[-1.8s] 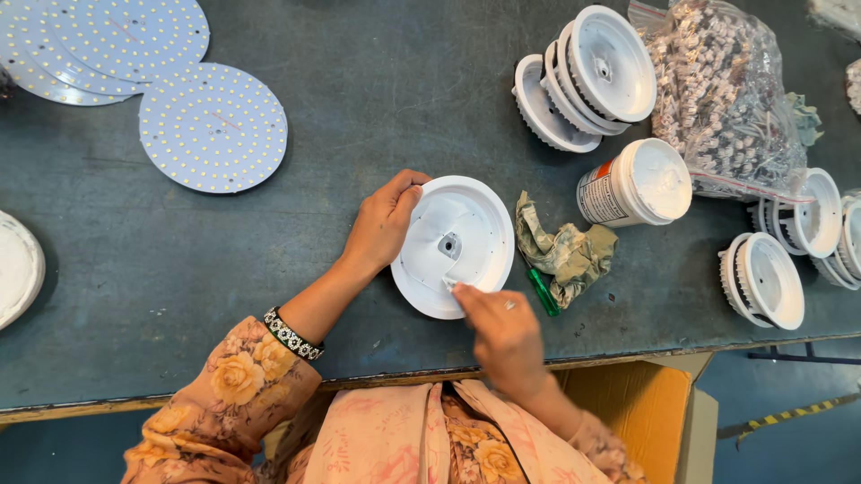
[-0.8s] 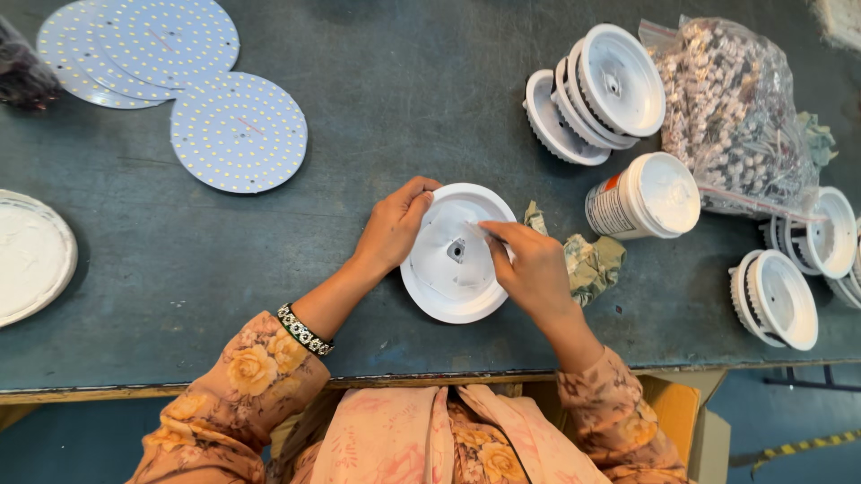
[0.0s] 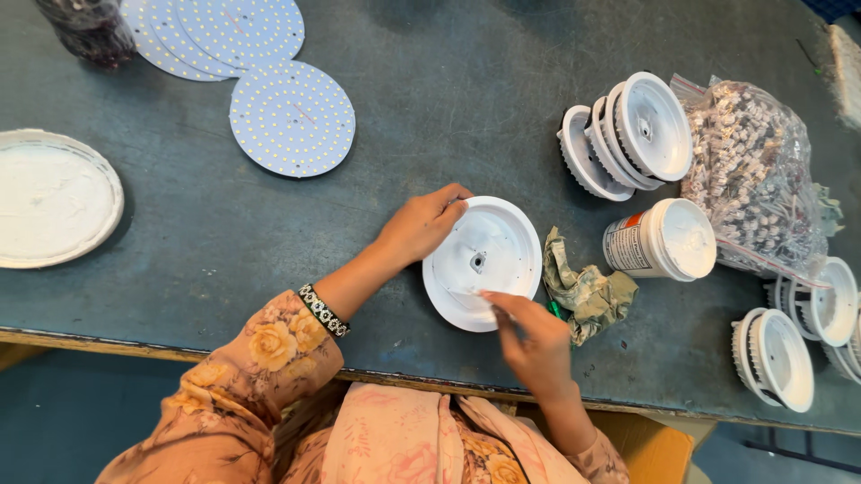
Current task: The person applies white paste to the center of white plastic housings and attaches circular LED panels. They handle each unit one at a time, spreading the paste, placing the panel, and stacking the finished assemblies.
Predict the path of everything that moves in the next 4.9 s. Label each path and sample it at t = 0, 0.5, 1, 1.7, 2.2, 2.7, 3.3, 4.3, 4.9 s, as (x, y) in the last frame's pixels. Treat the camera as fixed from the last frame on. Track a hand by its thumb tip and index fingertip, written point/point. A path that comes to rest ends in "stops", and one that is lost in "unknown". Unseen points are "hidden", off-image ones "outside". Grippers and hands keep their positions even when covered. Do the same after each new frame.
small paste scraper: (471, 294) (539, 284) (556, 291) (496, 279) (725, 270) (715, 231) (731, 240) (734, 256) (533, 207)
white round plastic housing: (482, 263) (512, 271) stops
circular LED panel: (292, 118) (317, 123) (470, 197) (472, 220) (470, 205) (474, 207) (479, 208) (484, 212) (511, 238)
left hand: (466, 203)/(472, 201) (373, 172)/(323, 63) (437, 177)/(484, 125) (429, 181)/(480, 157) (429, 174)/(485, 143) (438, 180)/(488, 145) (443, 180)/(495, 144) (448, 182)/(503, 151) (482, 216)/(522, 174)
right hand: (499, 314)/(491, 296) (547, 290)/(545, 279) (563, 295)/(561, 276) (510, 308)/(499, 291) (735, 298)/(743, 283) (726, 239)/(721, 225) (751, 245)/(744, 226) (739, 259)/(742, 247) (559, 241)/(556, 214)

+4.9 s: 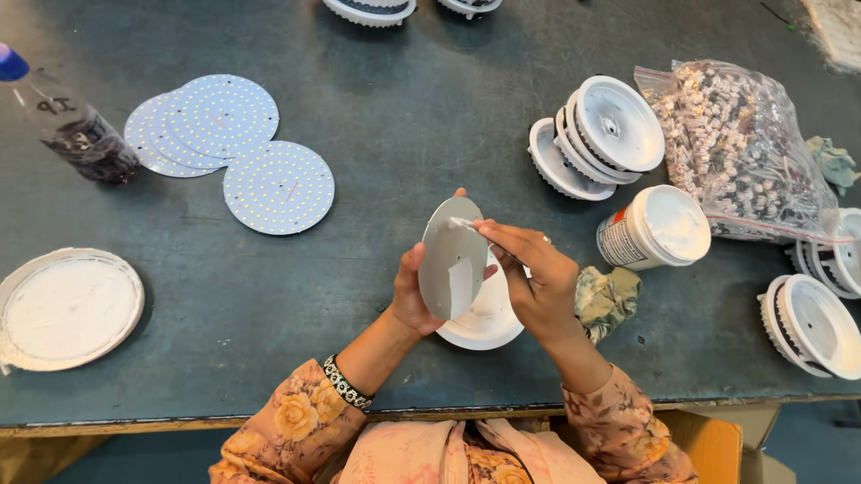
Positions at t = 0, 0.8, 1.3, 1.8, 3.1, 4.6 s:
small paste scraper: (467, 225) (451, 236) (443, 247) (436, 250) (443, 276) (447, 251)
circular LED panel: (453, 258) (448, 260) (442, 253) (438, 249) (431, 246) (448, 255)
left hand: (416, 245)/(460, 194) (417, 244)/(452, 196) (415, 245)/(426, 192) (405, 252)/(419, 191) (383, 219)/(426, 196) (412, 257)/(452, 186)
right hand: (501, 250)/(486, 228) (483, 263)/(462, 240) (463, 262)/(453, 241) (458, 271)/(448, 250) (466, 295)/(452, 282) (486, 276)/(471, 254)

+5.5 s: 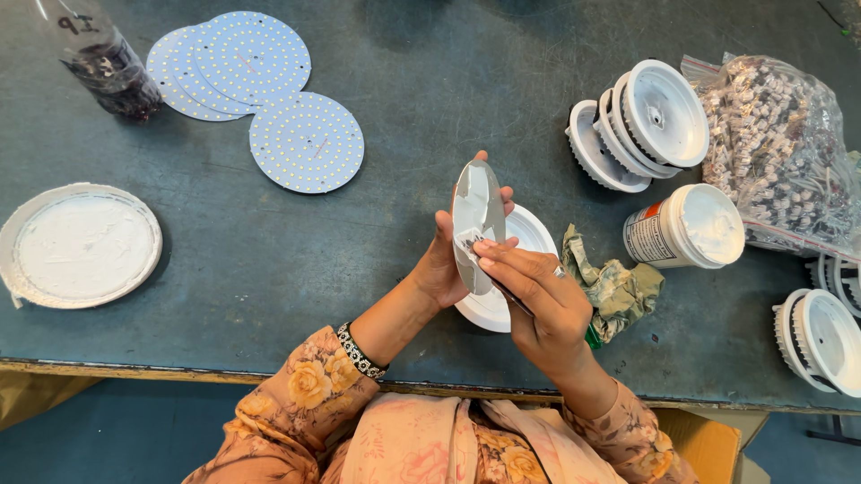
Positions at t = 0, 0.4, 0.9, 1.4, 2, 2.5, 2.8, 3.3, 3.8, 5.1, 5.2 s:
small paste scraper: (474, 246) (477, 253) (486, 270) (534, 237) (510, 224) (517, 203) (508, 239) (538, 225) (523, 228) (503, 233) (492, 244)
circular LED panel: (478, 226) (477, 227) (472, 227) (477, 234) (474, 236) (477, 236) (469, 234) (476, 236) (487, 243) (454, 222) (453, 220)
left hand: (433, 220)/(478, 161) (432, 208)/(477, 165) (432, 205)/(471, 163) (453, 224)/(498, 161) (461, 232)/(495, 167) (457, 225)/(505, 168) (444, 217)/(493, 167) (464, 241)/(501, 167) (495, 276)/(507, 171) (416, 177)/(483, 158) (415, 178)/(477, 154)
right hand: (495, 275)/(489, 258) (499, 280)/(491, 270) (514, 297)/(501, 285) (560, 258)/(559, 238) (518, 261)/(513, 228) (539, 234)/(533, 207) (529, 266)/(522, 243) (552, 243)/(552, 221) (536, 253)/(536, 229) (523, 249)/(513, 226) (517, 270)/(502, 244)

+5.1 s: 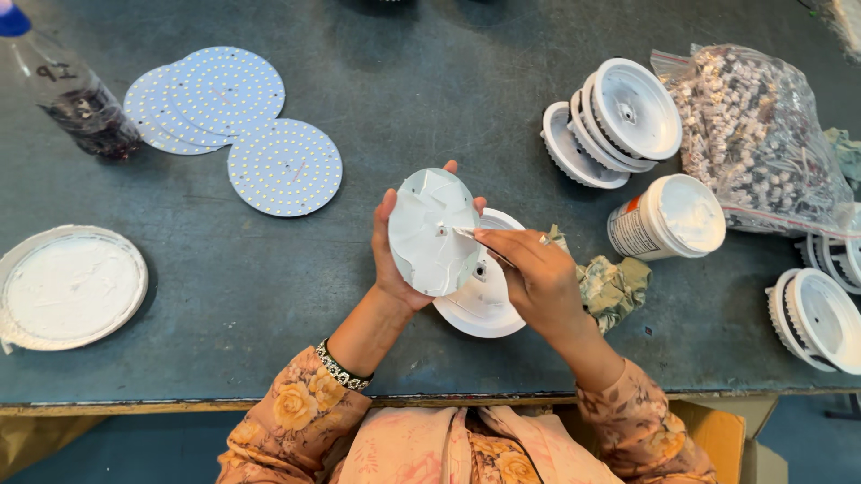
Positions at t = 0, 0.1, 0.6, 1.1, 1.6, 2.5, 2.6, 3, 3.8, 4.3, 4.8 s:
small paste scraper: (474, 238) (464, 250) (471, 224) (548, 230) (639, 283) (675, 320) (674, 323) (672, 319) (665, 307) (656, 307) (650, 315)
white round plastic housing: (482, 273) (482, 273) (482, 273) (482, 273) (482, 273) (482, 273) (482, 273) (492, 263) (473, 45) (467, 60) (467, 60)
white round plastic housing: (636, 110) (636, 110) (636, 110) (636, 110) (636, 110) (636, 110) (636, 110) (636, 110) (636, 110) (640, 101) (490, 267)
circular LED panel: (435, 231) (434, 229) (444, 239) (439, 234) (484, 258) (464, 255) (464, 255) (473, 260) (466, 48) (465, 62) (465, 62)
left hand: (383, 192)/(451, 166) (382, 193)/(444, 163) (400, 211)/(457, 169) (399, 210)/(459, 170) (533, 306)/(548, 231) (601, 303)/(606, 285) (600, 295)/(605, 284) (545, 343)/(575, 330) (510, 107)/(531, 96) (620, 126)/(626, 123) (468, 323)/(494, 309)
right hand: (496, 252)/(481, 231) (492, 274)/(471, 249) (501, 242)/(482, 221) (563, 239)/(560, 224) (658, 294)/(655, 287) (691, 332)/(689, 322) (688, 331)/(687, 321) (686, 331)/(685, 319) (682, 313)/(682, 306) (672, 313)/(671, 306) (669, 318)/(665, 304)

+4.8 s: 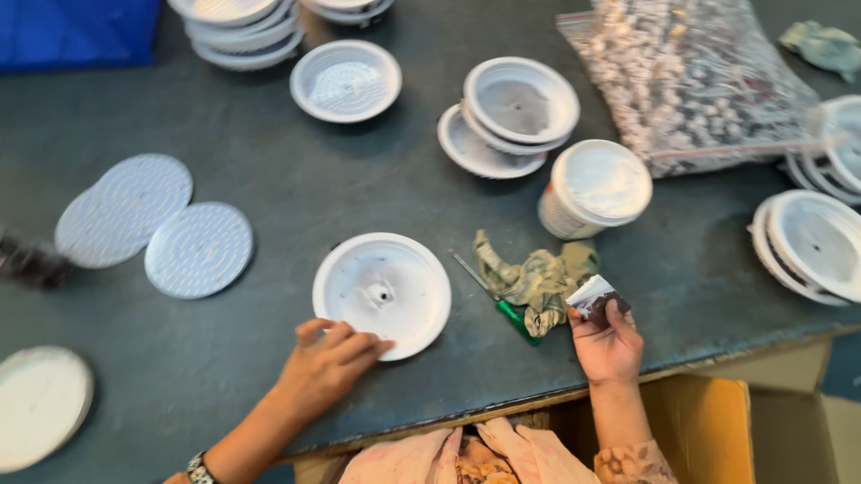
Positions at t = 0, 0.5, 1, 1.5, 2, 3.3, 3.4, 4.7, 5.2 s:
small paste scraper: (596, 300) (383, 303) (373, 317) (412, 340) (347, 334) (407, 367) (435, 307) (624, 176) (420, 273)
white round plastic housing: (382, 294) (397, 334) (395, 337) (392, 340) (391, 336) (389, 331) (387, 315) (415, 291) (413, 297)
left hand: (376, 354)/(397, 335) (366, 279)/(370, 276) (366, 281)/(367, 287) (363, 282)/(367, 284) (358, 280)/(364, 282) (362, 277)/(366, 277) (350, 266)/(352, 262) (359, 271)/(357, 272) (378, 257)/(378, 251)
right hand: (616, 300)/(609, 285) (411, 325)/(396, 305) (390, 341)/(372, 323) (447, 346)/(414, 333) (371, 350)/(347, 335) (444, 376)/(405, 362) (479, 325)/(438, 307) (636, 184)/(636, 171) (445, 287)/(419, 273)

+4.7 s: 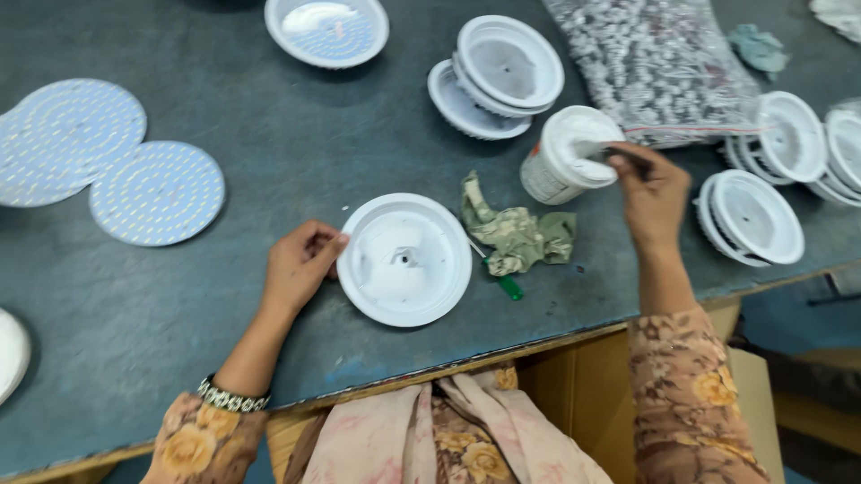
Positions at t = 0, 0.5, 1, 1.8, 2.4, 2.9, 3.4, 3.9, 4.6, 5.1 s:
small paste scraper: (603, 153) (414, 240) (410, 298) (412, 291) (365, 310) (379, 253) (396, 253) (437, 266) (462, 253) (383, 309)
white round plastic housing: (404, 259) (392, 266) (382, 265) (383, 266) (374, 270) (373, 269) (376, 269) (374, 271) (397, 274) (397, 274)
circular LED panel: (157, 192) (157, 192) (157, 192) (157, 192) (157, 192) (157, 192) (157, 192) (157, 192) (137, 185) (350, 290)
left hand: (344, 238)/(339, 240) (363, 224)/(360, 219) (361, 223)/(358, 222) (360, 225)/(358, 222) (357, 225)/(357, 223) (352, 223)/(351, 220) (354, 222)/(352, 220) (339, 216)/(326, 202) (201, 190)/(79, 119) (294, 311)/(337, 212)
right hand: (613, 161)/(614, 149) (439, 254)/(415, 239) (440, 320)/(410, 300) (442, 300)/(415, 286) (400, 330)/(365, 315) (406, 268)/(378, 257) (426, 267)/(399, 254) (454, 276)/(448, 262) (479, 253)/(468, 239) (416, 329)/(402, 313)

